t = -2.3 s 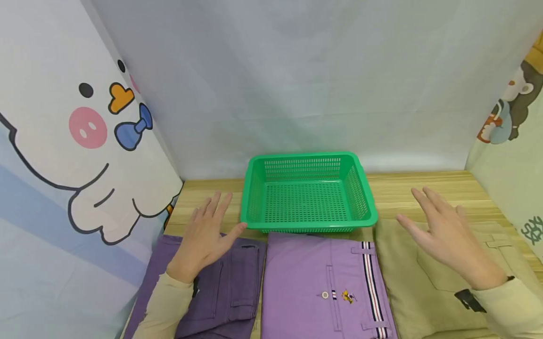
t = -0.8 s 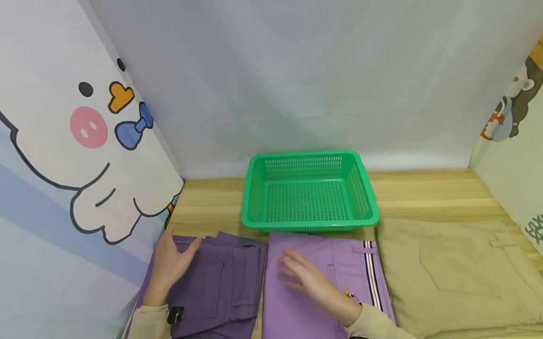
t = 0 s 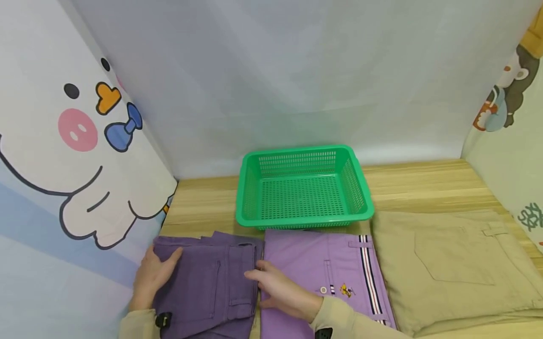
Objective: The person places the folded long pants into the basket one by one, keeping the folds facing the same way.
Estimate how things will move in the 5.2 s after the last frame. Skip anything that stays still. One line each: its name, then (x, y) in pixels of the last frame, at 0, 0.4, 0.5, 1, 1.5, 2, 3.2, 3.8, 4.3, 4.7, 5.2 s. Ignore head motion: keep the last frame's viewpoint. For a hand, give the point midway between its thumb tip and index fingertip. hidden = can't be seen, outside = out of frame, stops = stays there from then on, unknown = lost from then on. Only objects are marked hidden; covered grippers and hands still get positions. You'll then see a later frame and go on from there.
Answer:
dark purple folded pants: (201, 287) (200, 285) (202, 285) (199, 285) (195, 288) (189, 283) (191, 270) (203, 256) (221, 247) (234, 238) (252, 225)
left hand: (169, 242) (163, 252) (161, 256) (157, 266) (157, 262) (152, 255) (142, 243) (148, 236) (161, 226) (172, 215) (189, 201)
right hand: (251, 261) (255, 258) (254, 258) (236, 267) (231, 267) (227, 260) (234, 242) (254, 226) (272, 215) (287, 202) (299, 190)

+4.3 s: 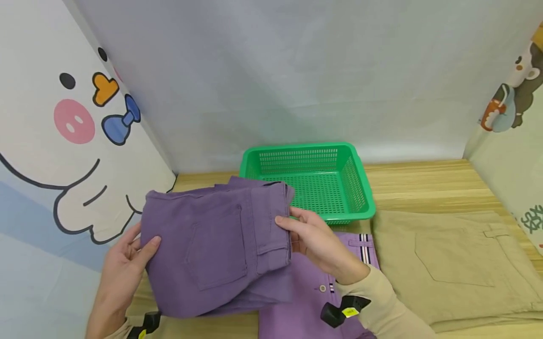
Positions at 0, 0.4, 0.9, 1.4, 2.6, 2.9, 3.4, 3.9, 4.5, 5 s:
dark purple folded pants: (217, 247) (231, 237) (250, 224) (265, 211) (291, 187) (294, 183) (299, 183) (299, 186) (299, 188) (300, 190)
left hand: (159, 222) (169, 211) (187, 197) (202, 183) (233, 163) (238, 160) (247, 161) (252, 169) (257, 174) (258, 176)
right hand: (271, 213) (286, 200) (299, 188) (314, 181) (335, 164) (339, 161) (339, 162) (338, 165) (333, 171) (332, 179)

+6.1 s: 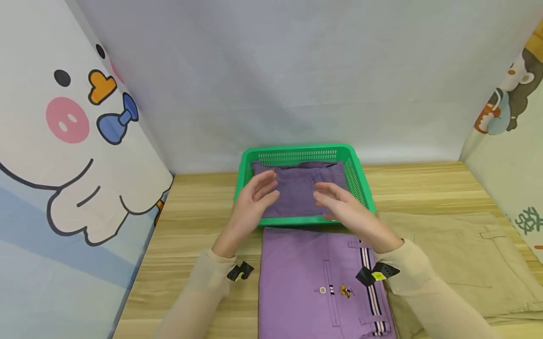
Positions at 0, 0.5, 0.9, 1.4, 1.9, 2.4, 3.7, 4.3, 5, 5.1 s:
left hand: (272, 181) (267, 206) (268, 225) (265, 254) (263, 257) (266, 259) (269, 258) (270, 260) (265, 254) (265, 255)
right hand: (308, 189) (310, 212) (314, 231) (338, 249) (355, 244) (356, 248) (345, 251) (346, 245) (355, 236) (355, 236)

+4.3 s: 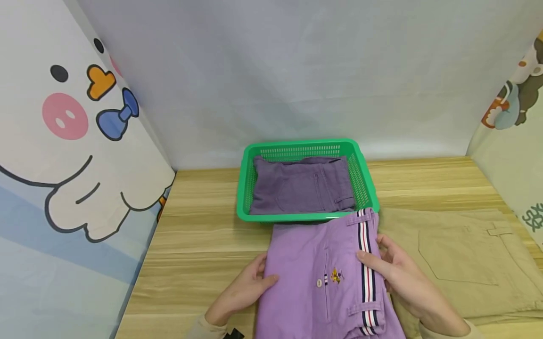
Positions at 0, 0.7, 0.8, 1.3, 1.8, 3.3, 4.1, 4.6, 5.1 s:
lilac folded pants with striped waistband: (322, 281) (326, 277) (326, 276) (329, 275) (326, 266) (310, 201) (307, 184) (308, 178) (306, 176)
left hand: (273, 258) (268, 252) (267, 253) (266, 250) (258, 235) (254, 180) (254, 167) (257, 163) (257, 161)
right hand: (351, 243) (360, 234) (360, 234) (367, 231) (367, 225) (348, 178) (342, 161) (340, 157) (338, 157)

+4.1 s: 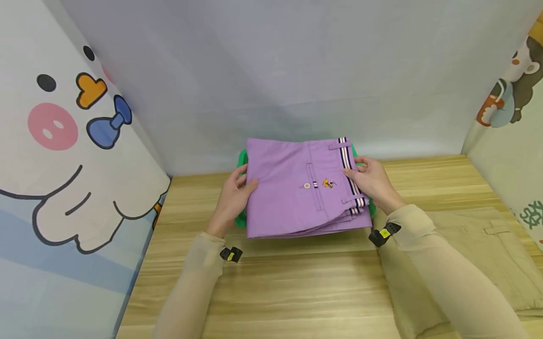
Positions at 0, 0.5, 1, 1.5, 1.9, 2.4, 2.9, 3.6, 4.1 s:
left hand: (251, 171) (254, 167) (253, 165) (251, 171) (263, 182) (266, 193) (268, 191) (315, 217) (343, 238)
right hand: (339, 163) (337, 159) (335, 159) (333, 162) (330, 168) (319, 185) (320, 183) (358, 198) (391, 216)

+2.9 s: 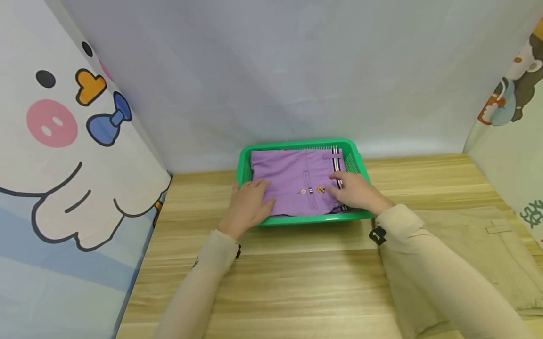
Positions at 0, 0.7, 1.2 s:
left hand: (269, 189) (317, 215) (344, 236)
right hand: (321, 182) (359, 197) (392, 214)

